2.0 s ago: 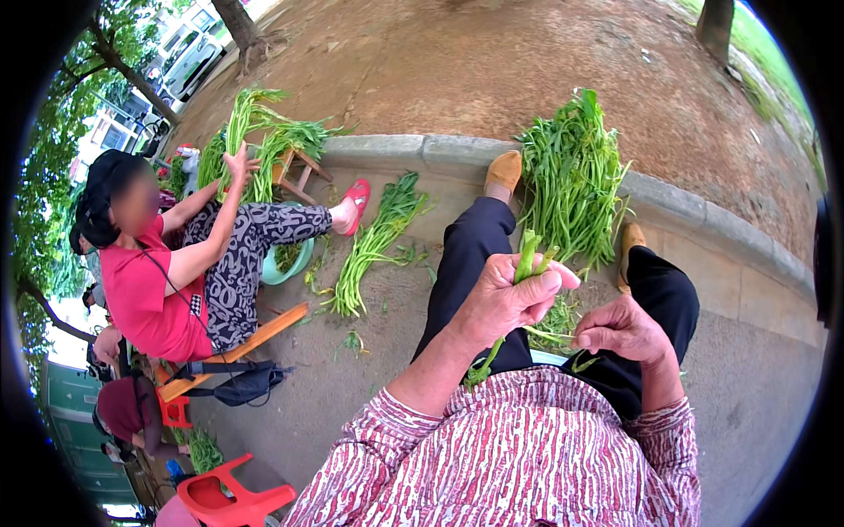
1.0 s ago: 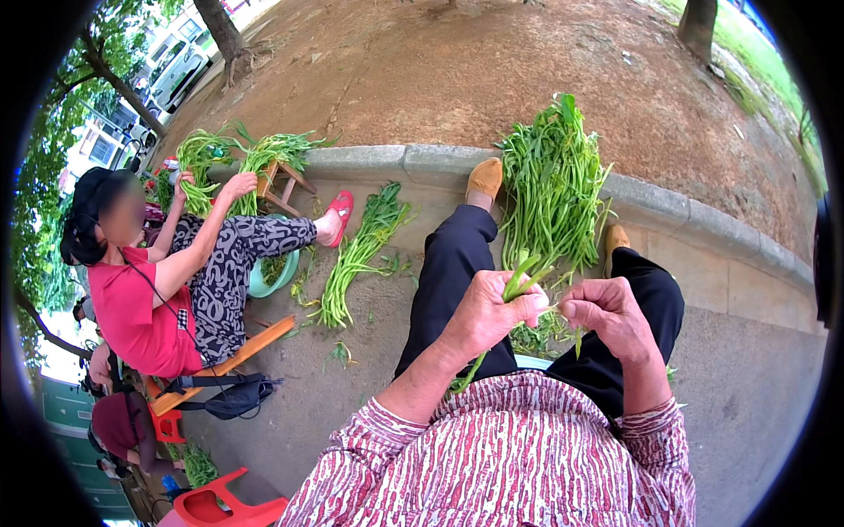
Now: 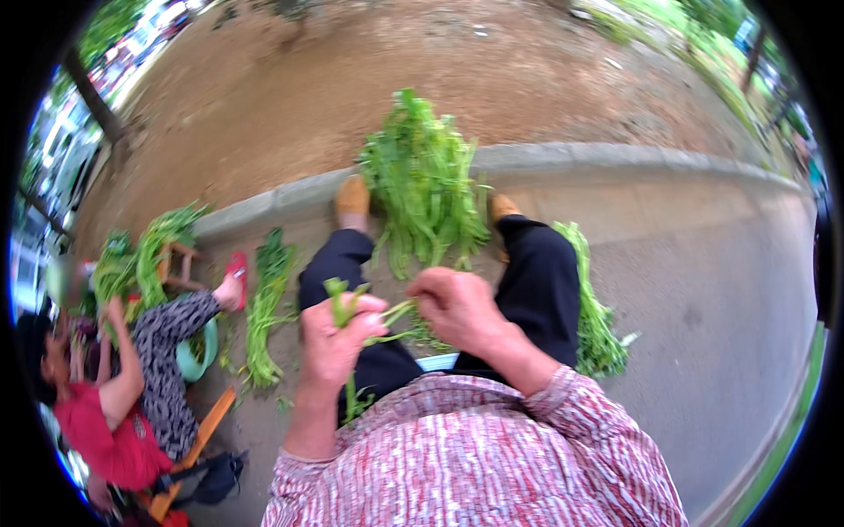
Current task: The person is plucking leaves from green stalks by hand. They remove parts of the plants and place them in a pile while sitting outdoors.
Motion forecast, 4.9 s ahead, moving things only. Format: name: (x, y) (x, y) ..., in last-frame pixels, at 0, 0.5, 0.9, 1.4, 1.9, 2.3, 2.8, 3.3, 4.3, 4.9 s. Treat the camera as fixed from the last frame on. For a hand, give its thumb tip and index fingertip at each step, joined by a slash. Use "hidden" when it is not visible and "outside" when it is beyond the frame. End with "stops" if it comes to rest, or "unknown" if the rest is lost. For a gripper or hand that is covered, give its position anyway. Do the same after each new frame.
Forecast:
small bunch of green stalks: (346, 323) (333, 324) (335, 322) (349, 327) (352, 328) (355, 326) (328, 325) (336, 326) (335, 329) (360, 334)
left hand: (373, 318)/(379, 309) (359, 305)/(357, 296) (359, 313)/(360, 302) (383, 320)/(386, 311) (390, 318)/(391, 308) (386, 313)/(385, 295) (330, 292)/(355, 292) (346, 295)/(368, 296) (340, 296)/(364, 297) (396, 328)/(395, 305)
right hand: (422, 297)/(416, 292) (439, 275)/(428, 273) (445, 263)/(437, 265) (424, 288)/(409, 285) (424, 283)/(421, 293) (399, 310)/(399, 319) (410, 312)/(408, 312) (393, 325)/(399, 338) (394, 346)/(398, 348) (408, 311)/(411, 321)

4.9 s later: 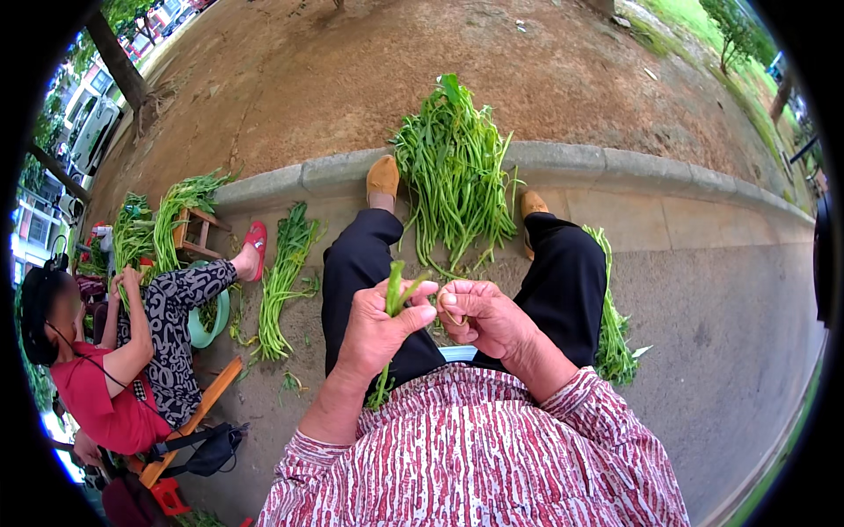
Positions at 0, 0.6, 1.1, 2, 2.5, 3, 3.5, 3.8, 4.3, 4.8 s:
small bunch of green stalks: (393, 314) (392, 313) (367, 312) (340, 320) (314, 328) (315, 329) (324, 330) (331, 332) (329, 329) (349, 311)
left hand: (432, 312)/(433, 288) (430, 303)/(428, 300) (407, 299)/(405, 295) (372, 314)/(388, 291) (327, 324)/(348, 304) (331, 326)/(352, 305) (348, 329)/(377, 311) (361, 329)/(388, 314) (348, 322)/(378, 308) (387, 303)/(398, 285)
right hand: (446, 296)/(448, 307) (443, 297)/(441, 312) (443, 284)/(441, 296) (464, 315)/(452, 309) (427, 347)/(414, 338) (414, 356)/(410, 350) (420, 350)/(417, 344) (426, 345)/(424, 342) (430, 338)/(426, 345) (448, 304)/(439, 306)

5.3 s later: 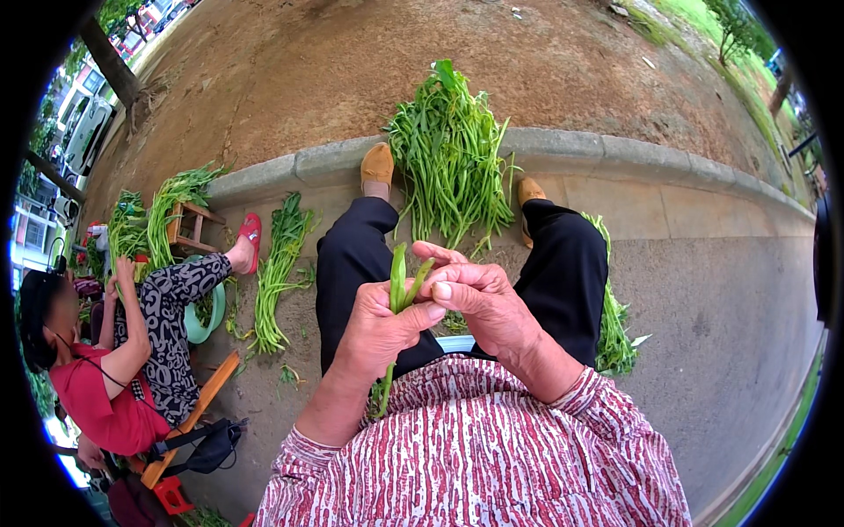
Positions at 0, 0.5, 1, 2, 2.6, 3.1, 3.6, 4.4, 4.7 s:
small bunch of green stalks: (397, 306) (394, 304) (383, 301) (301, 280) (281, 281) (274, 279) (319, 276) (350, 277) (380, 300)
left hand: (436, 302)/(438, 297) (431, 295)/(430, 303) (416, 295)/(429, 296) (293, 235)/(316, 229) (252, 237)/(266, 225) (254, 235)/(267, 226) (337, 250)/(348, 242) (373, 255)/(385, 229) (414, 284)/(428, 272)
right hand: (440, 290)/(424, 286) (437, 283)/(434, 287) (454, 271)/(438, 280) (454, 281)/(452, 298) (465, 298)/(465, 301) (468, 308)/(460, 304) (486, 308)/(481, 287) (555, 370)/(564, 349) (486, 327)/(487, 293)

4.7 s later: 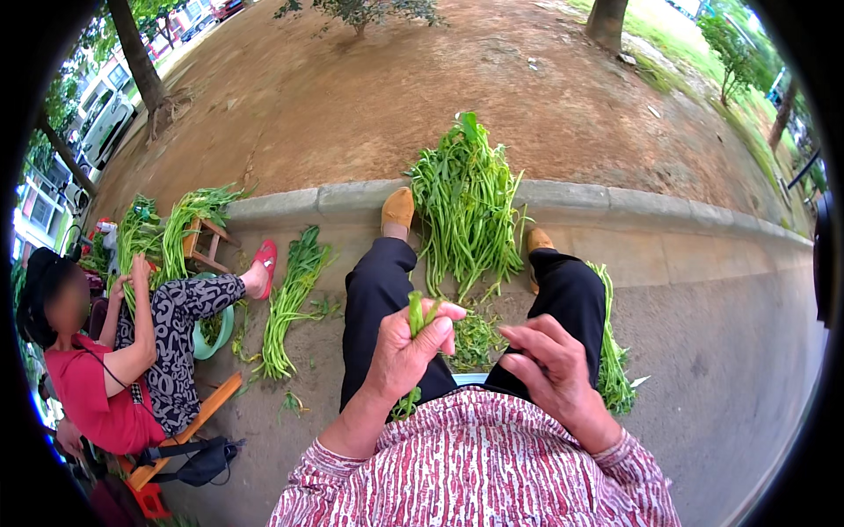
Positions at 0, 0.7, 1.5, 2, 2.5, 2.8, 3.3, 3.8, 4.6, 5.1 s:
small bunch of green stalks: (415, 332) (459, 338) (459, 334) (463, 301) (469, 273) (456, 275) (364, 296) (310, 321) (314, 328) (324, 326)
left hand: (448, 320)/(460, 310) (482, 346)/(481, 335) (484, 346)/(478, 358) (480, 334)/(465, 268) (433, 290)/(432, 259) (457, 290)/(462, 273) (336, 264)/(355, 267) (246, 289)/(260, 284) (252, 289)/(265, 289) (264, 287)/(278, 283)
right hand: (508, 359)/(511, 330) (470, 339)/(465, 328) (468, 341)/(471, 328) (471, 311)/(471, 297) (472, 286)/(466, 276) (457, 280)/(451, 277) (483, 277)/(468, 269) (481, 330)/(475, 329) (453, 338)/(451, 341) (468, 339)/(459, 340)

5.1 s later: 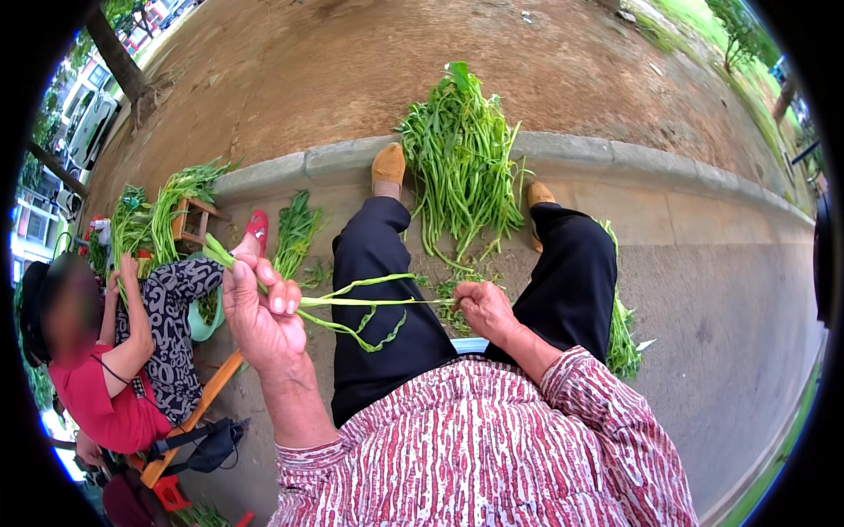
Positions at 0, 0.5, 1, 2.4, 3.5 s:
right hand: (465, 302)/(456, 303) (470, 297)/(467, 296) (437, 308)/(435, 299) (438, 302)/(438, 304) (400, 311)/(401, 305)

